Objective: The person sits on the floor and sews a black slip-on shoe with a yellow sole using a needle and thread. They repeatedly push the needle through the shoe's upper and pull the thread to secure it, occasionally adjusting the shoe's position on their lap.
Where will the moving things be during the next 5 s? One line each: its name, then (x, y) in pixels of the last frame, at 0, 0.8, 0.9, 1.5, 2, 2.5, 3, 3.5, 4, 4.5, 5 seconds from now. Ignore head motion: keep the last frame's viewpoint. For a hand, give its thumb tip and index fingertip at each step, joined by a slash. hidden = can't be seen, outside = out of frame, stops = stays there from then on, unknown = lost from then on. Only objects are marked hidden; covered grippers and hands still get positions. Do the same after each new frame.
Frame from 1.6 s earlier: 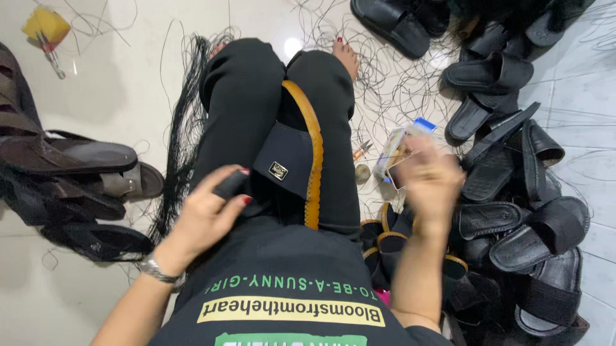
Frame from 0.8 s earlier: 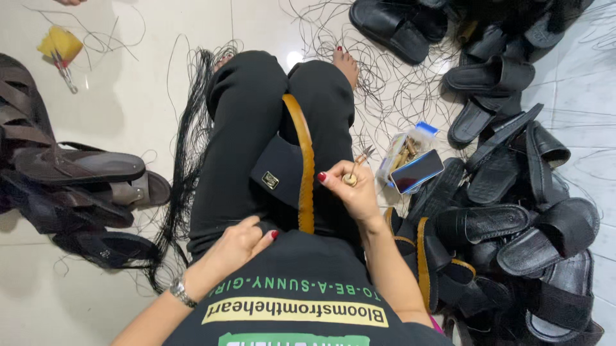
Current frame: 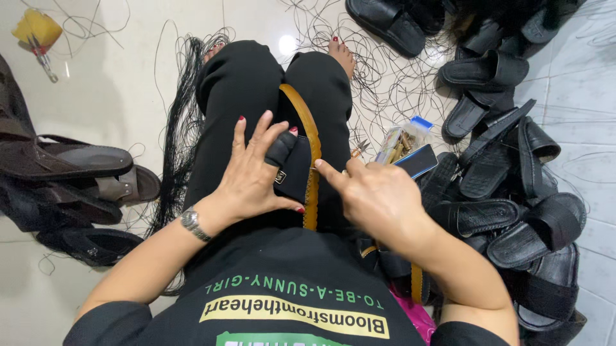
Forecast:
black slip-on shoe with yellow sole: (298, 160) (296, 162) (296, 160) (286, 145) (292, 150) stops
wooden-handled sewing awl: (345, 173) (381, 181) (382, 181) (338, 180) (345, 178) (345, 178) (345, 178) (345, 178) (345, 178) (337, 152) (401, 180)
smartphone: (416, 162) (416, 162) (416, 162) (416, 162) (416, 162) (417, 161) (429, 156) (415, 162) stops
left hand: (301, 211)/(295, 132) (298, 203)/(295, 135) (298, 204)/(292, 134) (290, 191)/(285, 131) (281, 190)/(269, 124) (261, 139)/(251, 110) (241, 177)/(227, 148) (174, 250)/(182, 236) (238, 224)/(235, 214) (279, 184)/(276, 186) (263, 185)/(260, 175)
right hand: (345, 185)/(321, 165) (324, 179)/(323, 171) (317, 185)/(320, 167) (302, 175)/(304, 184) (370, 147)/(367, 128) (403, 153)/(421, 177) (408, 149)/(430, 162) (374, 192)/(370, 174) (281, 222)/(276, 217) (351, 161)/(338, 151) (396, 199)/(382, 177)

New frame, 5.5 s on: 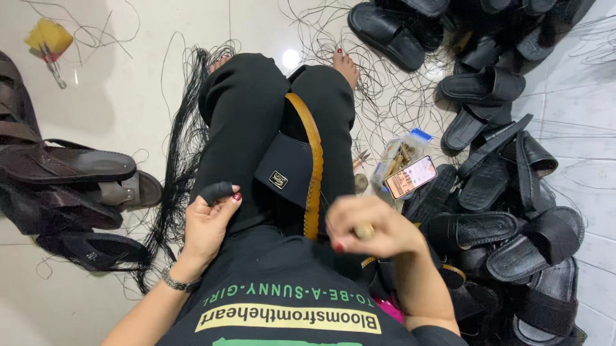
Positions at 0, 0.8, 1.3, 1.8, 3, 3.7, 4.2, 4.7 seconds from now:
wooden-handled sewing awl: (362, 231) (348, 196) (447, 190) (355, 185) (353, 180) (353, 177) (348, 177) (353, 176)
black sewing thread: (325, 200) (321, 181) (340, 174) hidden hidden hidden hidden hidden
left hand: (241, 194)/(236, 183) (225, 200)/(220, 189) (173, 203)/(167, 201) (255, 219)/(240, 201) (290, 216)/(275, 135) (302, 216)/(291, 134) (303, 215)/(293, 135) (307, 214)/(305, 137)
right hand: (330, 235)/(332, 234) (336, 192)/(329, 167) (428, 173)/(425, 176) (355, 179)/(362, 148) (352, 193)/(330, 170) (356, 191)/(329, 171) (357, 189)/(330, 172) (355, 195)/(330, 174)

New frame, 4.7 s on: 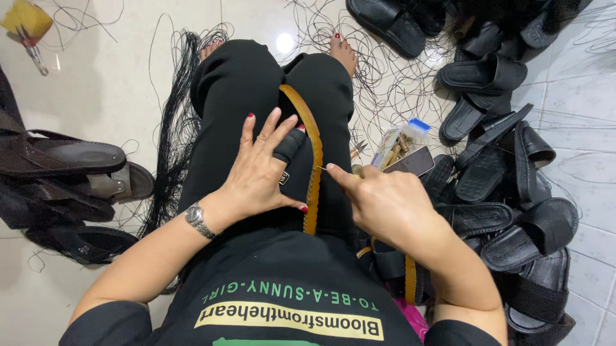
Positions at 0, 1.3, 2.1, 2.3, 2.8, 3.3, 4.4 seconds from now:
wooden-handled sewing awl: (352, 172) (351, 189) (351, 179) (379, 199) (379, 200) (381, 202) (357, 180)
black sewing thread: hidden hidden hidden (329, 183) (237, 183) (333, 185) (324, 172)
left hand: (304, 209)/(302, 130) (254, 236)/(265, 219) (266, 195)/(263, 184) (241, 192)/(236, 179) (225, 188)/(220, 172) (236, 192)/(232, 178) (253, 240)/(260, 233)
right hand: (354, 192)/(328, 170) (298, 241)/(287, 224) (351, 194)/(338, 176) (390, 221)/(379, 201) (341, 204)/(343, 207) (353, 203)/(353, 209) (327, 169)/(328, 175)

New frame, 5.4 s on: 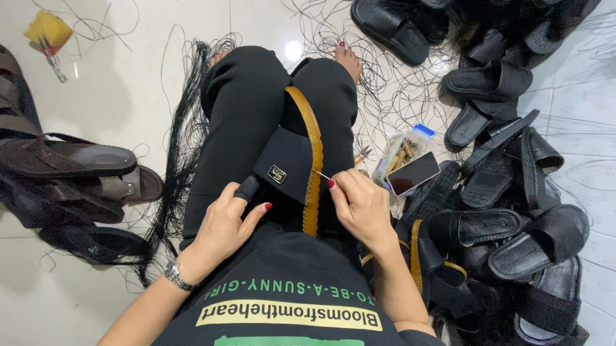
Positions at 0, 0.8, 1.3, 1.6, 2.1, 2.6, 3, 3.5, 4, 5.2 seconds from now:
black slip-on shoe with yellow sole: (292, 161) (292, 161) (293, 176) (291, 166) (291, 166) (291, 166) (281, 168) (286, 167) (294, 165) (298, 173)
wooden-handled sewing awl: (337, 184) (369, 180) (486, 226) (486, 186) (356, 177) (342, 170) (311, 153) (348, 181) (344, 174) (329, 173)
black sewing thread: (323, 179) (330, 180) (405, 199) (389, 180) (321, 177) (314, 168) hidden hidden hidden hidden
left hand: (265, 203)/(242, 216) (171, 165)/(147, 155) (315, 130)/(303, 124) (284, 155)/(276, 126) (267, 218)/(265, 182) (283, 231)/(259, 241) (287, 238)/(261, 244) (210, 180)/(172, 168) (299, 215)/(294, 140) (306, 211)/(302, 138)
right hand: (329, 183)/(332, 190) (350, 179)/(351, 151) (520, 223)/(505, 229) (475, 169)/(491, 161) (322, 168)/(327, 170) (312, 159)/(319, 154) (298, 140)/(300, 112) (355, 197)/(332, 171) (345, 185)/(322, 171) (334, 181)/(326, 173)

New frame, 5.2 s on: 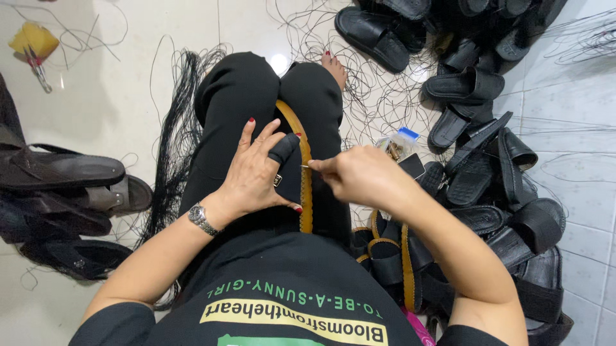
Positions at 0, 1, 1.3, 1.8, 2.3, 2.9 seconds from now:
black slip-on shoe with yellow sole: (293, 168) (294, 168) (278, 160) (278, 160) (279, 166) (281, 165)
wooden-handled sewing awl: (322, 167) hidden hidden (342, 175) (310, 165) (331, 170)
left hand: (300, 209)/(294, 137) (287, 206)/(276, 148) (229, 229)/(234, 211) (268, 213)/(267, 204) (282, 193)/(277, 189) (263, 196)/(259, 198)
right hand: (328, 175)/(319, 169) (322, 176)/(309, 164) (328, 177)/(314, 169) (272, 203)/(274, 202) (324, 175)/(313, 170) (336, 180)/(318, 170)

